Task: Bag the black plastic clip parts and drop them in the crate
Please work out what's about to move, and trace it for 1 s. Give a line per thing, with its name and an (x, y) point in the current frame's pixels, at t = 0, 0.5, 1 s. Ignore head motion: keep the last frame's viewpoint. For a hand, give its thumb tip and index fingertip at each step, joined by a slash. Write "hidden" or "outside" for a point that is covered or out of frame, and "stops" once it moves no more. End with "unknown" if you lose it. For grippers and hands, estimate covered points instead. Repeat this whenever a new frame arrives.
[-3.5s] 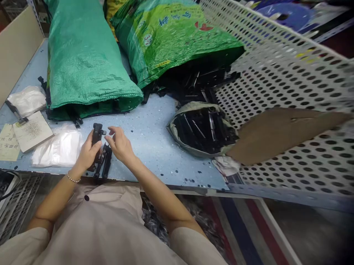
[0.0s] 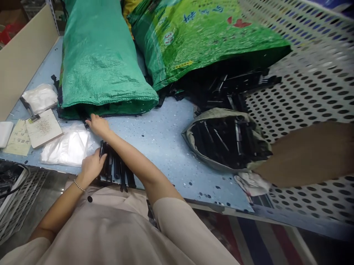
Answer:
black plastic clip set: (87, 118) (95, 144) (92, 146)
left hand: (102, 154)/(98, 150) (98, 138)/(95, 129) (90, 139)/(91, 135)
right hand: (89, 120)/(92, 120) (103, 138)/(104, 134) (96, 158)/(101, 160)

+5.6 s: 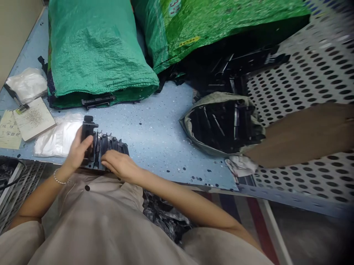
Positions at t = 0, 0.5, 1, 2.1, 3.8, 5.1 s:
black plastic clip set: (123, 149) (123, 157) (128, 150) (149, 143) stops
black plastic clip set: (96, 149) (96, 149) (96, 149) (96, 149) (96, 149) (84, 151)
black plastic clip set: hidden (86, 142) (90, 142) (93, 135) hidden hidden
right hand: (103, 163)/(103, 160) (122, 157)/(120, 143) (129, 143)/(122, 133) (95, 143)/(92, 147) (194, 197)/(195, 204) (85, 156)/(87, 156)

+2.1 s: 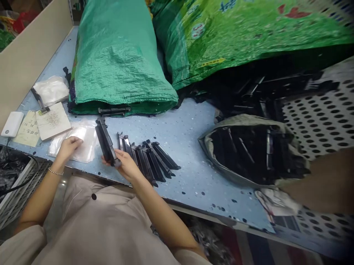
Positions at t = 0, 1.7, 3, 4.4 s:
black plastic clip set: (126, 147) (126, 147) (95, 156) hidden
left hand: (83, 140)/(81, 143) (84, 145)/(82, 147) (77, 143)/(81, 141) (87, 146)/(83, 147)
right hand: (109, 151)/(104, 154) (214, 228)/(215, 237) (97, 161)/(97, 162) unknown

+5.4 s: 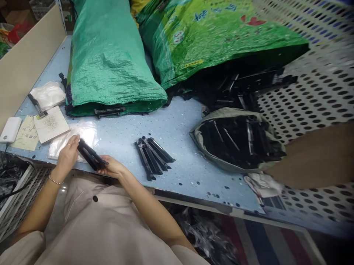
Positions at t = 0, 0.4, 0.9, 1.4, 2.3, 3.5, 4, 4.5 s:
black plastic clip set: (160, 153) (160, 153) (160, 153) (160, 153) (160, 153) (160, 153) (159, 153) (96, 156)
black plastic clip set: (149, 159) (149, 159) (149, 159) (149, 159) (97, 154) hidden hidden hidden
black plastic clip set: (90, 155) (119, 164) (213, 216) hidden hidden hidden hidden hidden
small clear plastic bag: (84, 143) (115, 147) (215, 219) hidden hidden hidden hidden hidden
left hand: (77, 150)/(82, 137) (101, 153)/(108, 141) (101, 161)/(103, 154) (86, 145)/(82, 146) (74, 147)/(80, 141) (85, 147)/(84, 148) (83, 144)/(78, 144) (76, 143)/(77, 142)
right hand: (93, 159)/(94, 160) (121, 172)/(117, 157) (227, 227)/(223, 225) (189, 221)/(198, 236) (98, 157)/(97, 159) unknown

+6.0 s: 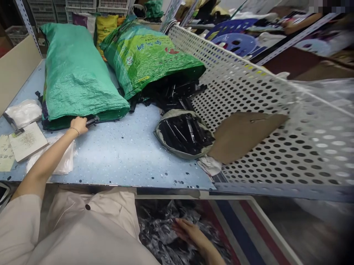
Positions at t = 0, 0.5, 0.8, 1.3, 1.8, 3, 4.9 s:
black plastic clip set: (90, 121) (103, 159) (89, 153) (104, 150) stops
black plastic clip set: hidden hidden hidden hidden (86, 144) (90, 148) (95, 154)
left hand: (87, 130)/(87, 125) (105, 157)/(101, 149) (93, 148)/(90, 145) (108, 154)/(104, 151) (91, 140)/(89, 135) (86, 129)/(100, 138) (95, 151)/(94, 144)
right hand: (174, 215)/(174, 224) (106, 147)/(107, 149) (97, 162)/(99, 165) (89, 117)/(95, 117) (96, 143)/(96, 140) (90, 163)/(97, 168) (101, 115)/(101, 115)

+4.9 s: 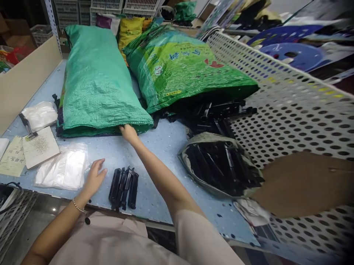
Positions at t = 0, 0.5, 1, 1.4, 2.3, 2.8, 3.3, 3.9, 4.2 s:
black plastic clip set: hidden (104, 156) (97, 163) (112, 171) (112, 163) (97, 152) (100, 165) (105, 180) (110, 186)
left hand: (107, 167)/(106, 159) (104, 154)/(108, 150) (99, 154)/(103, 153) (102, 191)/(111, 163) (83, 154)/(109, 153) (91, 144)/(103, 146) (99, 154)/(106, 160) (106, 173)/(109, 163) (105, 175)/(110, 166)
right hand: (117, 126)/(117, 126) (116, 163)/(111, 166) (103, 173)/(104, 171) unknown

